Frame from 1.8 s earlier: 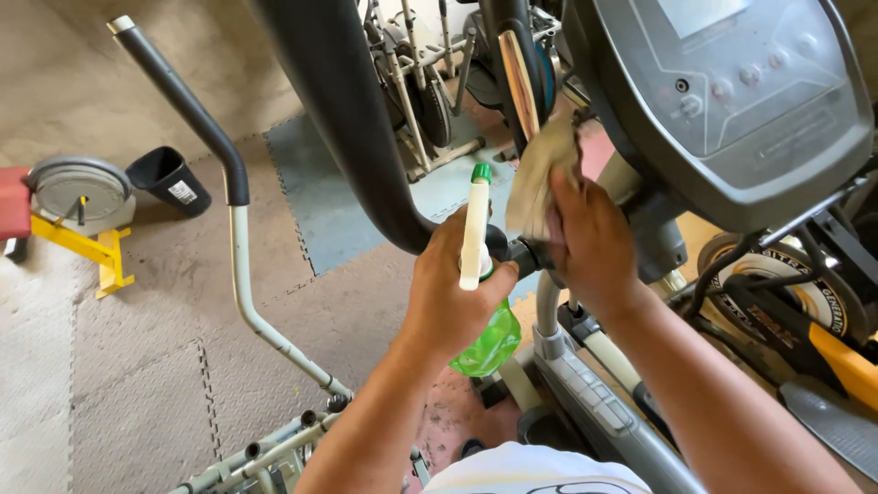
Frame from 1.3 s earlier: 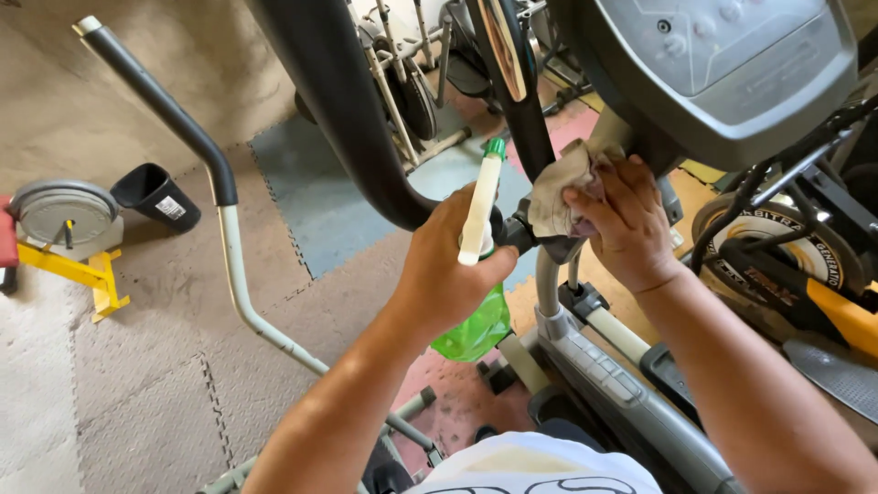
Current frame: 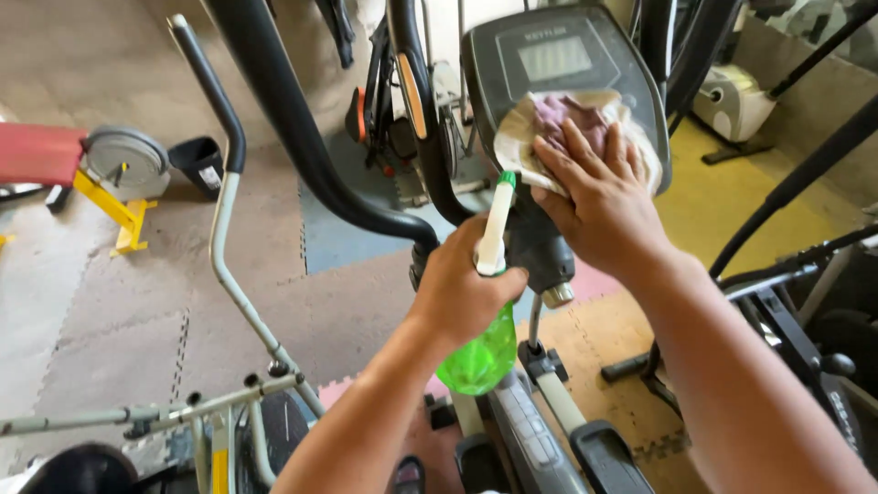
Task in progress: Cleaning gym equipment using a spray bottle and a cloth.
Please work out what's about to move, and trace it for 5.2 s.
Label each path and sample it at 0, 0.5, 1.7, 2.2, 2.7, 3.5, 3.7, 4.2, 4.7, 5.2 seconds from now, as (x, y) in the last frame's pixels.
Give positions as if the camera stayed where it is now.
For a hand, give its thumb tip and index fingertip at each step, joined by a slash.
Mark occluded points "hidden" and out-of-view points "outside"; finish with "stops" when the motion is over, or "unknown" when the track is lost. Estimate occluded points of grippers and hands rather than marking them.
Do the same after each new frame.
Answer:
green spray bottle with white trigger head: (484, 299) (475, 279) (458, 241) (468, 257) (465, 253) (455, 263) (450, 259) (461, 251) (475, 247) (489, 265)
white and purple cloth: (573, 137) (555, 150) (576, 46) (605, 96) (538, 168) (491, 112) (489, 82) (537, 27) (607, 61) (678, 153)
left hand: (521, 272)/(504, 222) (516, 242)/(501, 201) (487, 219)/(470, 165) (498, 229)/(475, 172) (497, 226)/(488, 164) (491, 237)/(486, 184) (486, 232)/(476, 177) (497, 234)/(471, 152) (504, 224)/(470, 144) (519, 249)/(478, 182)
right hand: (540, 194)/(541, 142) (545, 215)/(525, 166) (567, 91)/(568, 49) (593, 152)/(600, 104) (515, 222)/(520, 170) (482, 163)/(458, 118) (465, 127)/(452, 87) (533, 49)/(548, 22) (600, 91)/(616, 59) (656, 187)/(662, 161)

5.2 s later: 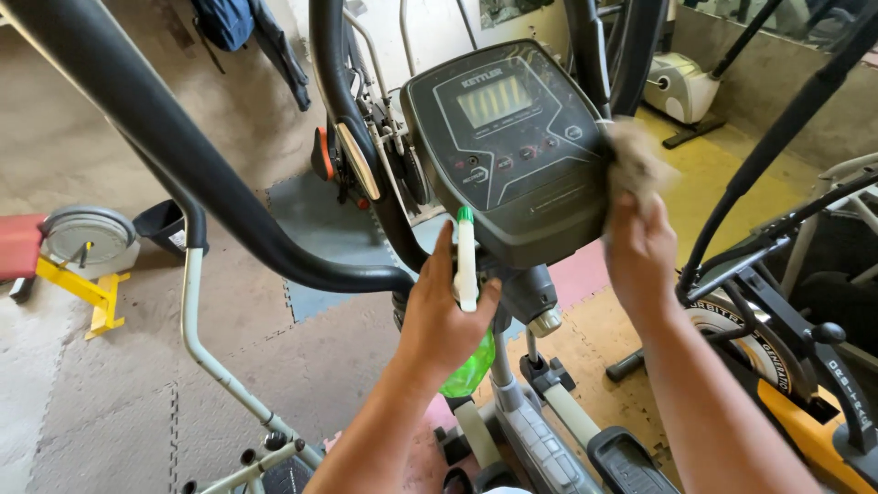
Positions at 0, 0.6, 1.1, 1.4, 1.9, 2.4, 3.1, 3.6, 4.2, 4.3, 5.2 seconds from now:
green spray bottle with white trigger head: (466, 305) (475, 337) (484, 352) (485, 356) (483, 374) (487, 376) (477, 373) (481, 380) (472, 364) stops
white and purple cloth: (635, 162) (529, 273) (548, 301) (544, 289) (554, 302) (544, 355) (522, 291) (553, 334) (563, 341) (590, 305) (509, 313)
left hand: (494, 283)/(442, 220) (499, 318)/(469, 268) (503, 343)/(483, 290) (503, 351)/(484, 300) (504, 364)/(488, 313) (508, 366)/(492, 316) (494, 361)/(483, 318) (499, 369)/(486, 324) (487, 359)/(470, 311) stops
right hand: (620, 198)/(622, 172) (554, 244)/(545, 231) (537, 347)/(529, 307) (509, 309)/(548, 268) (540, 288)/(533, 294) (569, 344)/(547, 336) (514, 305)/(532, 275) (567, 293)/(538, 298) (572, 360)/(566, 339) (567, 328)/(571, 298) (533, 345)/(523, 319)

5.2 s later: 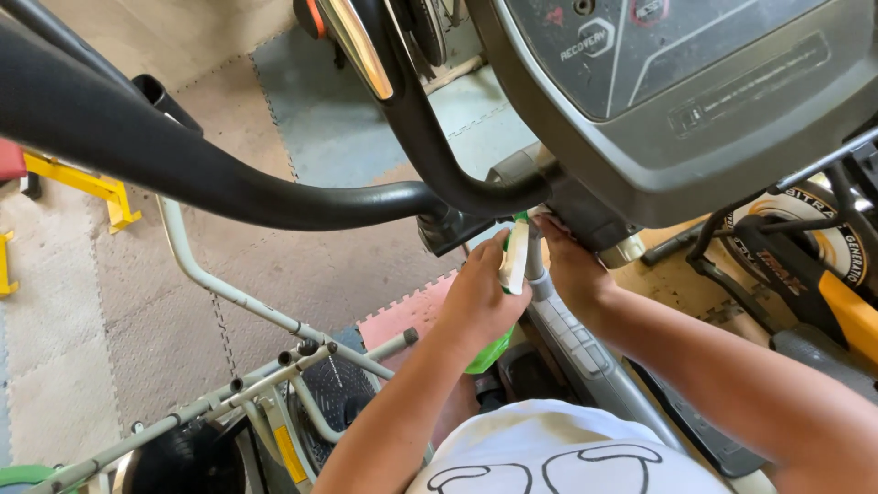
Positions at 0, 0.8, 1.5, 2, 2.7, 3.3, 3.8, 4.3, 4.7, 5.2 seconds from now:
green spray bottle with white trigger head: (505, 291) (507, 294) (516, 300) (508, 302) (501, 307) (506, 314) (503, 324) (461, 293) (448, 278) (464, 275)
white and purple cloth: (542, 220) (562, 204) (688, 198) (585, 197) (635, 178) (588, 278) (568, 261) (487, 201) (519, 203) (531, 241)
left hand: (525, 282)/(508, 227) (527, 284)/(508, 229) (537, 291)/(517, 234) (528, 291)/(513, 233) (521, 299)/(506, 246) (525, 313)/(506, 258) (521, 318)/(498, 264) (479, 290)/(462, 240) (464, 283)/(453, 230) (477, 276)/(473, 226)
right hand: (569, 255)/(559, 225) (577, 262)/(551, 226) (705, 198)/(681, 171) (571, 226)/(588, 190) (578, 186)/(598, 191) (588, 274)/(579, 259) (567, 274)/(566, 264) (494, 231)/(481, 203) (514, 228)/(502, 197) (539, 258)/(532, 239)

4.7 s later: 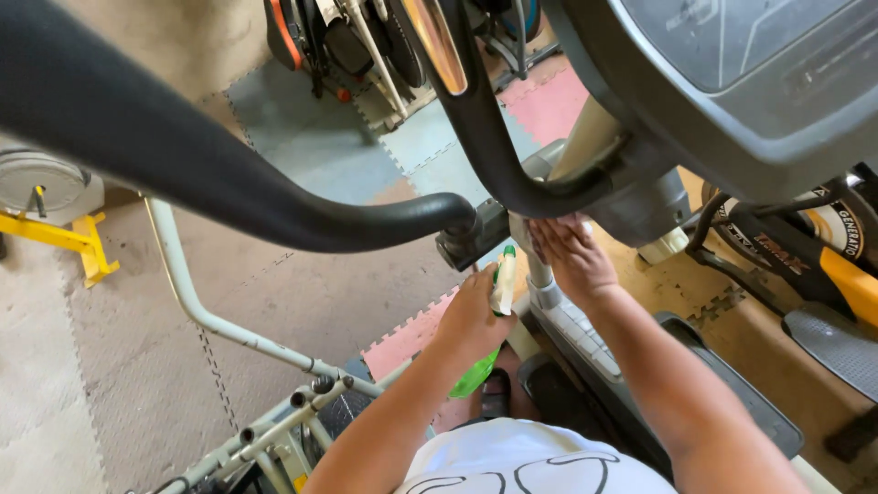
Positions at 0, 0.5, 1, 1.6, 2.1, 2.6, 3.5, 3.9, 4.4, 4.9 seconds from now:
green spray bottle with white trigger head: (494, 313) (510, 308) (514, 301) (511, 313) (568, 311) (560, 315) (523, 323) (530, 346) (528, 372) (557, 381)
white and purple cloth: (556, 226) (561, 260) (562, 237) (553, 249) (701, 200) (690, 181) (575, 248) (609, 350) (566, 393) (607, 436)
left hand: (512, 317)/(493, 262) (525, 308)/(512, 256) (531, 305)/(517, 252) (527, 319)/(519, 265) (586, 320)/(587, 257) (584, 317)/(573, 252) (545, 327)/(535, 268) (544, 351)/(557, 302) (533, 385)/(570, 350) (548, 392)/(598, 368)
right hand: (552, 252)/(538, 222) (572, 277)/(562, 258) (579, 221)/(578, 208) (582, 244)/(577, 238) (691, 211)/(691, 193) (687, 167)/(677, 161) (571, 302)/(559, 277) (616, 360)/(616, 347) (579, 391)/(580, 381) (612, 441)/(613, 432)

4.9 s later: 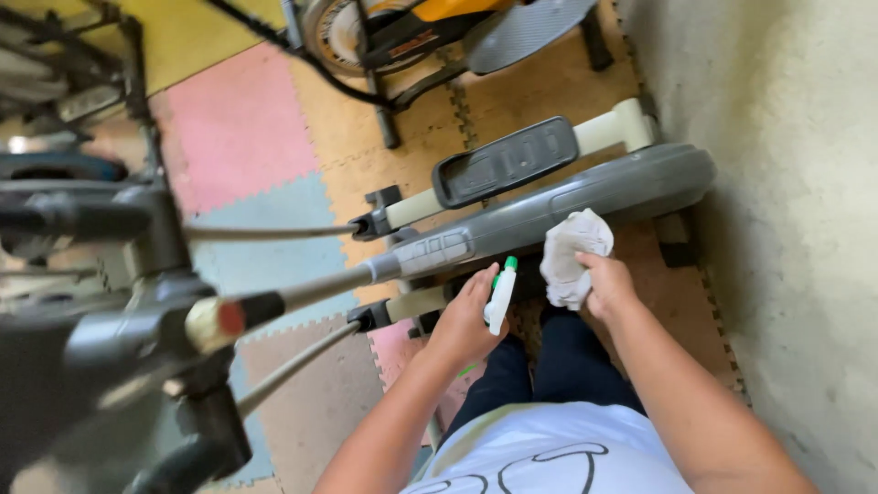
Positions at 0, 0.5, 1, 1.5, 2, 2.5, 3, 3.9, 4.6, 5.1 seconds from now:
green spray bottle with white trigger head: (494, 309) (547, 260) (553, 256) (571, 252) (602, 250) (606, 241) (605, 249) (565, 248) (560, 245) (556, 238)
white and purple cloth: (573, 255) (635, 191) (606, 201) (673, 171) (670, 172) (621, 202) (676, 172) (670, 188) (637, 209) (580, 201)
left hand: (501, 322)/(495, 264) (550, 277)/(548, 221) (558, 269)/(556, 220) (570, 273)/(574, 219) (608, 260)/(594, 239) (613, 251)/(602, 226) (611, 265)/(606, 220) (569, 256)/(564, 219) (562, 255)/(559, 214) (560, 245)/(554, 204)
right hand: (579, 254)/(573, 247) (629, 221)/(623, 186) (563, 236)/(565, 206) (644, 186)/(646, 169) (674, 170)/(677, 160) (603, 243)/(598, 220) (657, 187)/(661, 176) (637, 192)/(659, 181) (621, 223)/(626, 209) (563, 225)/(566, 209)

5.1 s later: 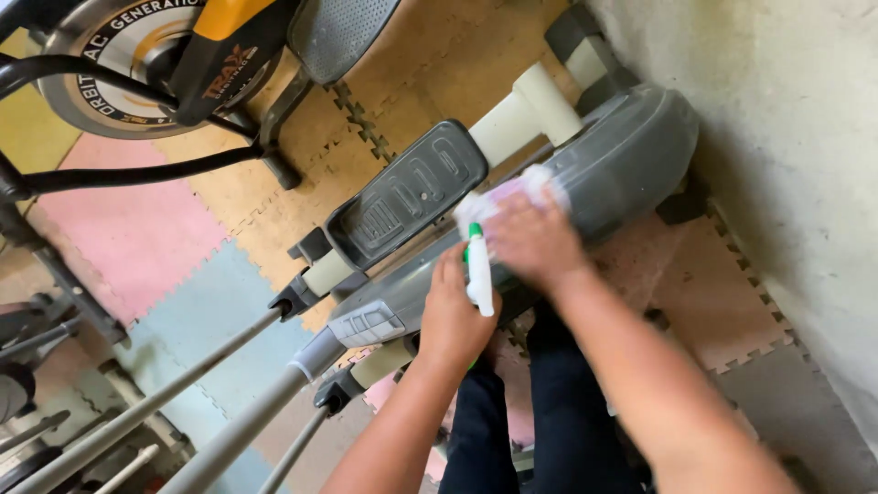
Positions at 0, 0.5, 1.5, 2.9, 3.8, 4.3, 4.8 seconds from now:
green spray bottle with white trigger head: (477, 281) (489, 276) (495, 276) (541, 266) (571, 275) (511, 280) (472, 302)
white and purple cloth: (508, 203) (579, 147) (538, 149) (567, 167) (637, 153) (565, 196) (600, 130)
left hand: (485, 287)/(463, 239) (494, 290)/(473, 236) (506, 291)/(484, 240) (548, 284)/(526, 229) (587, 294)/(553, 231) (519, 288)/(493, 242) (482, 315)/(453, 270)
right hand: (496, 238)/(494, 218) (546, 190)/(553, 175) (516, 198)/(516, 160) (555, 204)/(561, 170) (632, 157)/(631, 158) (541, 251)/(552, 212) (597, 148)/(613, 121)

